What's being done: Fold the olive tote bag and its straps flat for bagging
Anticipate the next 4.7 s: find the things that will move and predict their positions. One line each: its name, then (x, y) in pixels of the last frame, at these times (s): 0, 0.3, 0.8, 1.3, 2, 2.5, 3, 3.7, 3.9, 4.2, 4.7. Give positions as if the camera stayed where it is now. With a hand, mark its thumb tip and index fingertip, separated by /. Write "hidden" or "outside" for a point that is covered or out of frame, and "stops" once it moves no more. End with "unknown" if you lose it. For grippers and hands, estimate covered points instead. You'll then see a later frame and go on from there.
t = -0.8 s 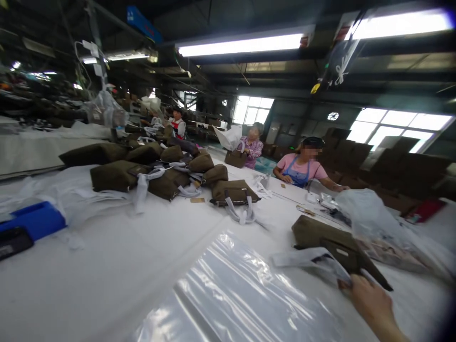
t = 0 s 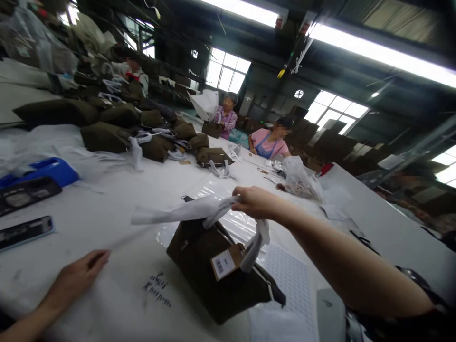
olive tote bag with white-wrapped straps: (221, 271) (213, 275) (214, 278) (214, 275) (209, 268) (211, 284) (209, 296) (207, 287) (208, 286) (207, 292) (203, 283)
left hand: (108, 257)/(108, 259) (109, 243)/(110, 240) (111, 225)/(116, 222) (134, 234)/(140, 232) (173, 224)/(194, 214) (191, 233)/(197, 233) (184, 245)/(192, 242) (181, 270)/(175, 240) (181, 274)/(174, 245) (182, 271)/(178, 266) (185, 279)/(182, 270)
right hand: (232, 208)/(232, 201) (207, 228)/(208, 209) (228, 227)/(229, 212) (227, 231)/(229, 215) (232, 239)/(229, 226) (218, 265)/(216, 260) (221, 255)/(221, 250) (237, 289)/(247, 267) (239, 293)/(258, 277) (180, 315)/(193, 296) (186, 293)/(183, 302)

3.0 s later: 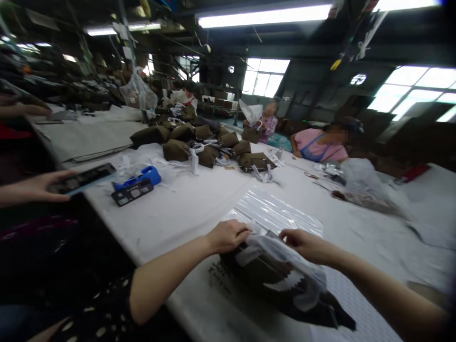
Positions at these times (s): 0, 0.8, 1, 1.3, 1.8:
olive tote bag with white-wrapped straps: (279, 278) (264, 271) (264, 270) (267, 272) (266, 267)
left hand: (248, 234)/(252, 234) (244, 256)/(233, 231) (243, 260)/(233, 235) (244, 257)/(239, 253) (245, 265)/(242, 257)
right hand: (282, 249)/(281, 245) (298, 288)/(305, 271) (299, 294)/(319, 285) (246, 293)/(255, 281) (248, 276)/(246, 283)

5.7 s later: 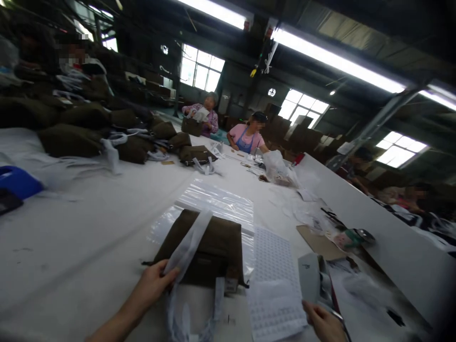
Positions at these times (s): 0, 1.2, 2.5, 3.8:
olive tote bag with white-wrapped straps: (204, 250) (199, 251) (202, 251) (194, 281)
left hand: (181, 267)/(178, 270) (178, 271)/(181, 272) (174, 258)/(172, 259) (199, 263)/(202, 240)
right hand: (304, 302)/(306, 318) (180, 271)/(179, 269) (168, 341)/(175, 340) outside/(238, 333)

